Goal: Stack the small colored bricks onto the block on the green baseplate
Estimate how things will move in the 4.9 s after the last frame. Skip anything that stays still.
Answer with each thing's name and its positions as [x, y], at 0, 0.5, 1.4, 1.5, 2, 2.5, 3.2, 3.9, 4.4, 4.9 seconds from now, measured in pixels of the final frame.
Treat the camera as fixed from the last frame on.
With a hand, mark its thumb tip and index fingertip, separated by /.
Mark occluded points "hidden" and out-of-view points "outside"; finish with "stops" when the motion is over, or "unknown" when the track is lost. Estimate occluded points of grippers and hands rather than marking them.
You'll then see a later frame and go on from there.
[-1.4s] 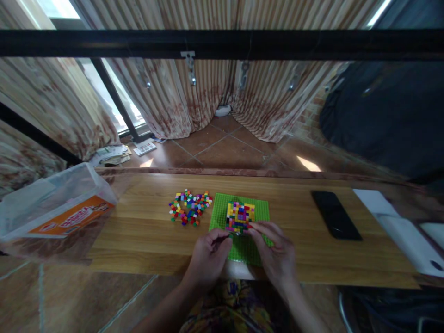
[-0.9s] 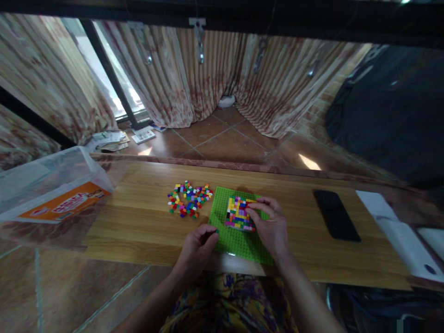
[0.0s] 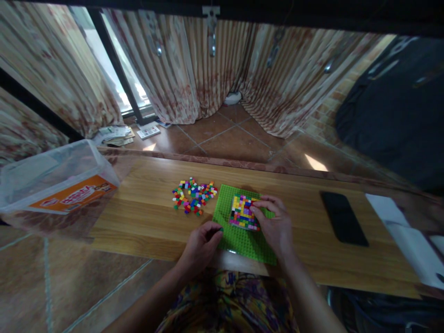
small red brick: hidden hidden hidden hidden hidden [197, 210] [261, 210] [255, 206] stops
left hand: [222, 233]/[224, 235] [223, 234]/[224, 235] [221, 234]/[224, 234] [219, 235]/[222, 236] [179, 224]/[183, 222] [185, 217]/[186, 208] stops
right hand: [254, 206]/[253, 207] [253, 206]/[257, 204] [266, 207]/[268, 202] [260, 216]/[260, 212] [204, 221]/[200, 220] [200, 213]/[198, 215] [263, 214]/[258, 210] [258, 207]/[253, 206] [258, 206]/[256, 204] [259, 202]/[260, 199]

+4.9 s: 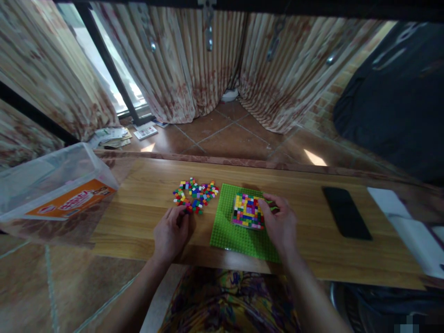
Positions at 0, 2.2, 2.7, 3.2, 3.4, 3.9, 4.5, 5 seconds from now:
small purple brick: hidden hidden hidden hidden hidden [230, 220] [234, 219] [238, 226]
small blue brick: hidden hidden hidden hidden hidden [220, 219] [223, 224] [234, 227]
left hand: [186, 215]/[187, 209] [190, 213]/[191, 206] [195, 208]/[195, 205] [192, 205]/[194, 204] [200, 210]/[200, 209] [223, 225]/[219, 216] [231, 228]/[233, 227] [237, 233]/[238, 232]

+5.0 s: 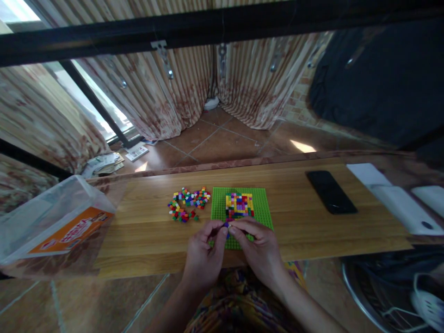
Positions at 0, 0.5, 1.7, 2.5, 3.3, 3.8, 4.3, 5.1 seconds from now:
small purple brick: [228, 224] [254, 199] [250, 195] [249, 194] hidden hidden hidden hidden
small dark brick: hidden hidden hidden hidden hidden [215, 226] [212, 227] [254, 205]
small blue brick: [225, 226] [215, 222] [215, 227] [214, 226] hidden hidden hidden hidden
left hand: [227, 231]/[230, 229] [217, 225]/[217, 227] [215, 231]/[217, 231] [214, 231]/[217, 230] [212, 235]/[207, 222] [210, 234]/[211, 227] [213, 235]/[216, 232] [213, 234]/[215, 233]
right hand: [231, 229]/[224, 229] [256, 201]/[253, 201] [251, 193]/[252, 196] [249, 195]/[248, 196] [212, 231]/[208, 230] [218, 227]/[211, 226] [214, 227]/[209, 228] [256, 206]/[254, 205]

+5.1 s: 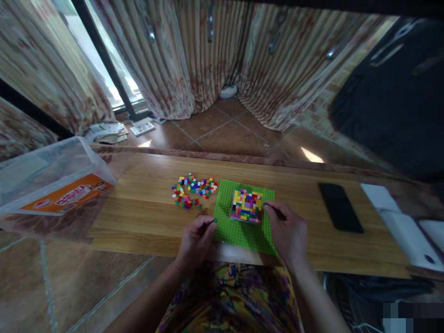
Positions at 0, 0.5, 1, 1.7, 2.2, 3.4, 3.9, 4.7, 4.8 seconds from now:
small dark brick: [264, 204] [260, 196] [262, 194] [260, 195] hidden hidden hidden hidden hidden
small green brick: [215, 221] [215, 221] [216, 221] [216, 220] [213, 219] [258, 200] [260, 199] [258, 194] [257, 195]
right hand: [267, 206]/[263, 205] [262, 197]/[260, 196] [266, 194]/[261, 194] [263, 195]/[258, 196] [218, 221]/[212, 217] [260, 200]/[257, 199] [263, 201]/[261, 199] [260, 195]/[257, 193] [260, 195]/[257, 193]

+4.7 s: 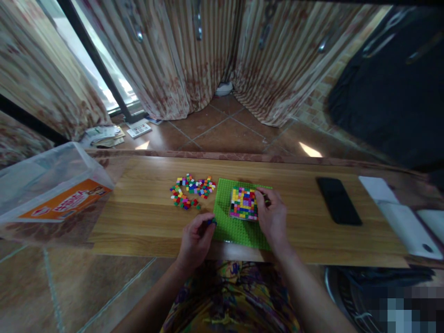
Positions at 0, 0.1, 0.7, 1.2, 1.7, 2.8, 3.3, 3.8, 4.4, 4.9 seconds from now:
small blue brick: [214, 221] [213, 222] [210, 221] [210, 222] [214, 221] [217, 221] [217, 221] [216, 223] [214, 222] [246, 204]
right hand: [258, 193]/[255, 191] [257, 193]/[254, 191] [216, 223]/[211, 218] [218, 224]/[211, 220] [265, 204]/[263, 202] [264, 194]/[262, 193] [259, 193]/[257, 192] [272, 200]/[265, 198] [220, 225]/[212, 221] [248, 208]/[243, 203]

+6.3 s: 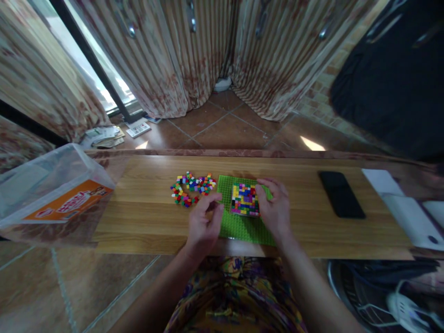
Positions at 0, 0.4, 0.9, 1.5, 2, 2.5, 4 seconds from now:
left hand: [222, 206]/[223, 199] [238, 190]/[239, 182] [238, 191]/[239, 183] [195, 220]/[195, 208] [195, 207]/[176, 182] [200, 212]/[187, 183] [185, 187]/[194, 186]
right hand: [259, 188]/[257, 183] [250, 190]/[249, 183] [248, 190]/[245, 183] [220, 211]/[213, 204] [200, 193]/[198, 188] [202, 194]/[201, 191] [202, 197]/[199, 193]

